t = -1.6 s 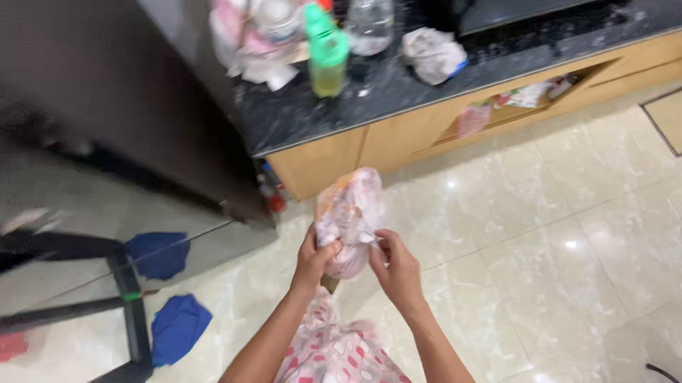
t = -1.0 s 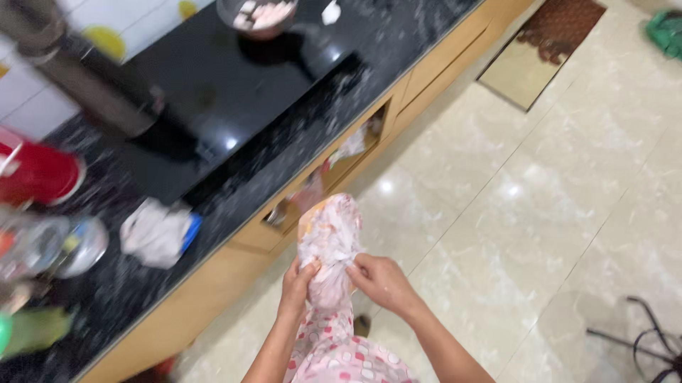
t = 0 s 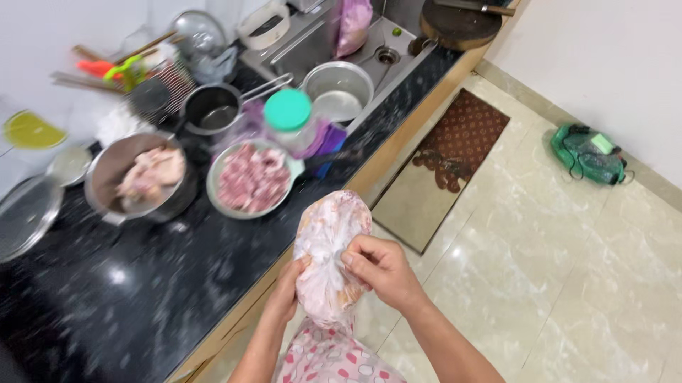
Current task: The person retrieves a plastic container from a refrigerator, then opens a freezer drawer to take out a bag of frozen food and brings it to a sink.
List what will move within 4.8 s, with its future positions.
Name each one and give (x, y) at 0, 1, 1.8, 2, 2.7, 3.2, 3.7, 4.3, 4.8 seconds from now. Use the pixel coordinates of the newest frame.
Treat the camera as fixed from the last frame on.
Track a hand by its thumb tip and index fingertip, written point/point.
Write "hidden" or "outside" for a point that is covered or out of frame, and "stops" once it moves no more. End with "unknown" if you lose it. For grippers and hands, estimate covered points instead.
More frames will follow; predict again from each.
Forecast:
plastic bag of frozen chicken: (332, 257) outside outside outside outside outside outside outside outside
round dark cutting board: (460, 19) outside outside outside outside stops
left hand: (305, 260)/(317, 256) outside outside outside outside outside outside outside outside
right hand: (347, 259)/(353, 273) outside outside outside outside outside outside outside outside

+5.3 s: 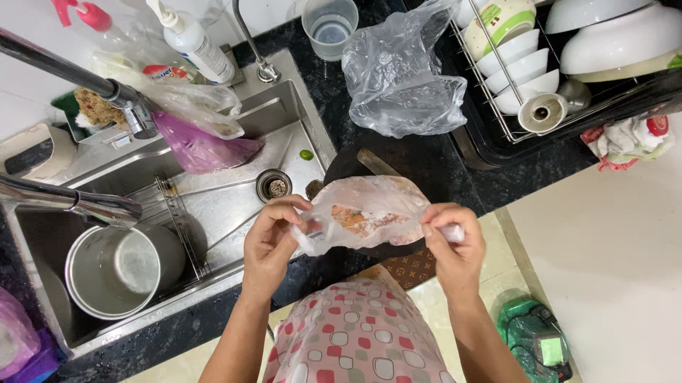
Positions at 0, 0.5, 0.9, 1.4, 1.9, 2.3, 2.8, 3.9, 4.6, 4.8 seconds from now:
plastic bag of frozen chicken: (369, 212) (370, 217) (368, 222) (359, 227) (344, 228) (333, 227) (332, 226) (377, 211) stops
wooden-handled kitchen knife: (375, 164) (375, 164) (423, 199) (484, 201) (436, 260) (401, 258) (403, 253) (387, 263) (390, 280) (395, 274)
left hand: (300, 230)/(300, 222) (306, 233)/(302, 219) (328, 249)/(334, 235) (313, 241)/(325, 222) (317, 254)/(331, 225) (304, 263)/(320, 233) (306, 261)/(323, 228) (327, 187)/(339, 181) (318, 188)/(337, 185) (317, 185)/(338, 184)
right hand: (424, 229)/(434, 223) (468, 222)/(469, 208) (440, 230)/(447, 204) (503, 255)/(511, 235) (501, 314)/(488, 266) (439, 311)/(430, 268) (441, 314)/(439, 265) (414, 329)/(399, 281) (394, 328)/(406, 286) (408, 320)/(410, 280)

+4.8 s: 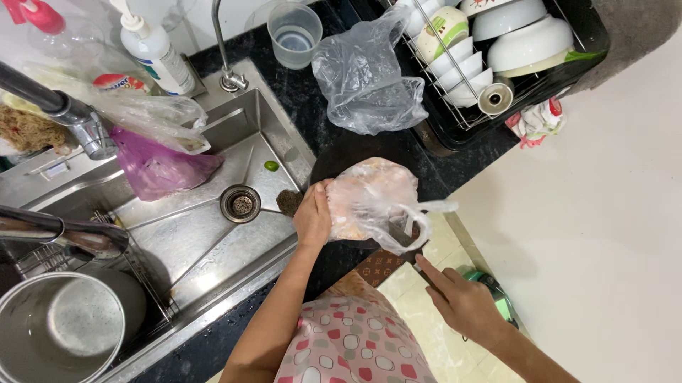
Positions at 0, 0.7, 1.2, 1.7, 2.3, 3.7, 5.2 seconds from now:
plastic bag of frozen chicken: (372, 200) (375, 176) (377, 179) (377, 178) (380, 186) (374, 177) (382, 174)
wooden-handled kitchen knife: (407, 253) (426, 228) (432, 218) (434, 221) (433, 221) (379, 227) (406, 223)
left hand: (317, 185)/(332, 183) (359, 214)/(327, 174) (354, 210)/(333, 174) (348, 206)/(336, 171) (347, 205)/(338, 166) (354, 222)/(323, 180) (373, 213)/(336, 179)
right hand: (427, 292)/(422, 255) (439, 249)/(447, 235) (450, 245)/(454, 229) (448, 247)/(449, 235) (457, 256)/(456, 222) (409, 262)/(408, 231) (428, 265)/(422, 230)

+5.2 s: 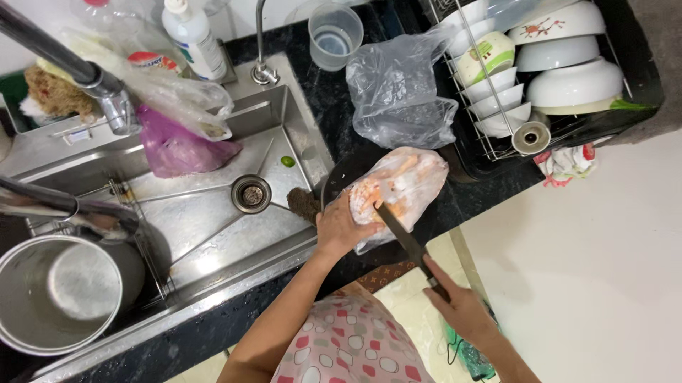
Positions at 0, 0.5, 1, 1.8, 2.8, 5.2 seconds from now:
wooden-handled kitchen knife: (411, 248) (428, 236) (441, 244) (450, 234) (472, 214) hidden
chicken foot: hidden hidden (377, 185) (386, 151) (312, 288) outside
left hand: (380, 232)/(348, 190) (377, 232)/(346, 192) (374, 195)/(373, 171) (383, 169)/(374, 160) (296, 295)/(297, 279) outside
right hand: (428, 295)/(427, 258) (438, 276)/(437, 245) (455, 284)/(457, 247) (459, 278)/(465, 241) (497, 244)/(493, 216) unknown

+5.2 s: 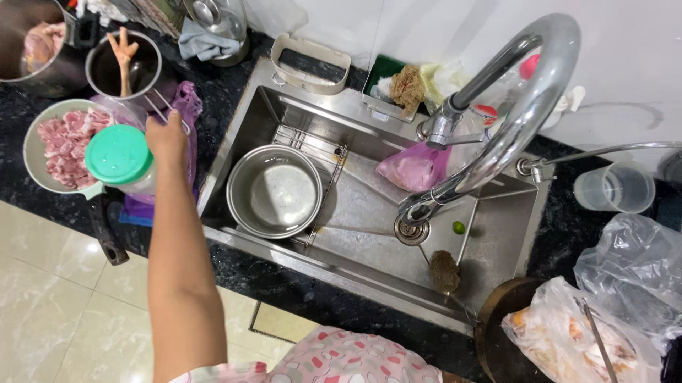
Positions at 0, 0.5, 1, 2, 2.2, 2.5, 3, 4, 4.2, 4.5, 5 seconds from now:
plastic bag of frozen chicken: (575, 336) (575, 336) (575, 336) (575, 336) (575, 336) (575, 336) (575, 336) (575, 336) (575, 336) (577, 353) outside
chicken foot: (124, 59) (138, 48) (299, 140) (411, 229) (411, 229) (411, 229) (416, 233) (396, 227) stops
small dark saucepan with wire handle: (125, 67) (134, 58) (280, 141) (388, 224) stops
chrome faucet lever: (460, 138) (460, 138) (460, 138) (460, 138) (460, 138) (473, 131) (457, 141) stops
left hand: (167, 105)/(163, 103) (152, 114)/(164, 117) (217, 218)/(229, 224) (341, 215)/(336, 209) (394, 139)/(397, 136) (482, 140)/(482, 121) (407, 214)/(409, 215) (466, 278)/(459, 268) (553, 271)/(548, 261) (537, 314)/(536, 301) outside

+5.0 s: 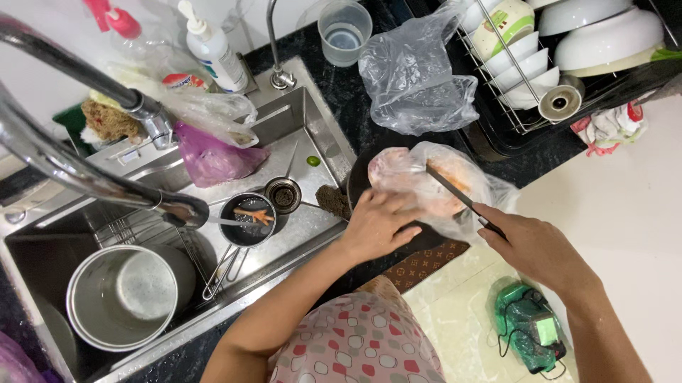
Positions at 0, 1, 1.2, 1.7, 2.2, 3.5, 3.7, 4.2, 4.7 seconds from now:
plastic bag of frozen chicken: (437, 186) (439, 191) (439, 191) (439, 191) (439, 191) (433, 197) (432, 193) (436, 196) (434, 207)
wooden-handled kitchen knife: (467, 201) (476, 251) (480, 261) (480, 286) (504, 232) (495, 228) (575, 223) (488, 232) (500, 239)
left hand: (411, 225)/(411, 211) (182, 150)/(158, 130) (172, 142)/(158, 134) (149, 152)/(142, 157) (424, 218)/(408, 179) (388, 216)/(389, 178) (394, 216)/(388, 176) (406, 187)/(377, 156) (406, 196)/(384, 166)
right hand: (480, 233)/(478, 208) (492, 297)/(495, 268) (492, 310)/(499, 281) (497, 330)/(496, 298) (520, 276)/(533, 257) (529, 245)/(539, 241) (540, 238)/(545, 235) (520, 252)/(530, 250) (527, 262)/(535, 256)

